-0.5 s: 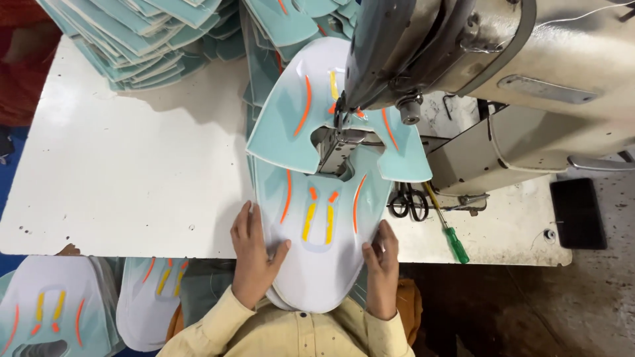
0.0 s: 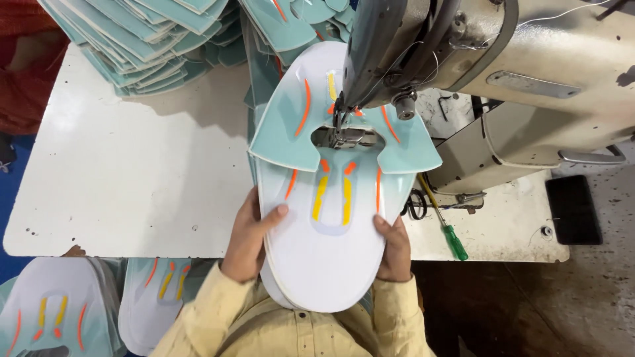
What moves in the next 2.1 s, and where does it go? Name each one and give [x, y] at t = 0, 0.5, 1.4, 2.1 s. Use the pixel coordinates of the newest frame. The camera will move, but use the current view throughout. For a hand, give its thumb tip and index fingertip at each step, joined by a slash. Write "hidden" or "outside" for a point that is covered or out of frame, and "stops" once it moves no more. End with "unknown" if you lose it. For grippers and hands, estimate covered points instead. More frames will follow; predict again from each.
white and teal shoe upper: [331, 206] [334, 194] [344, 159] [344, 159]
white and teal shoe upper: [323, 105] [323, 105] [323, 105] [337, 51]
black-handled scissors: [414, 198] [414, 198] [417, 178] [461, 174]
left hand: [286, 209]/[274, 183] [293, 189]/[292, 169] [272, 64]/[250, 34] [313, 44]/[321, 12]
right hand: [375, 220]/[375, 195] [381, 197]/[381, 184] [400, 199]/[413, 178] [450, 198]/[440, 183]

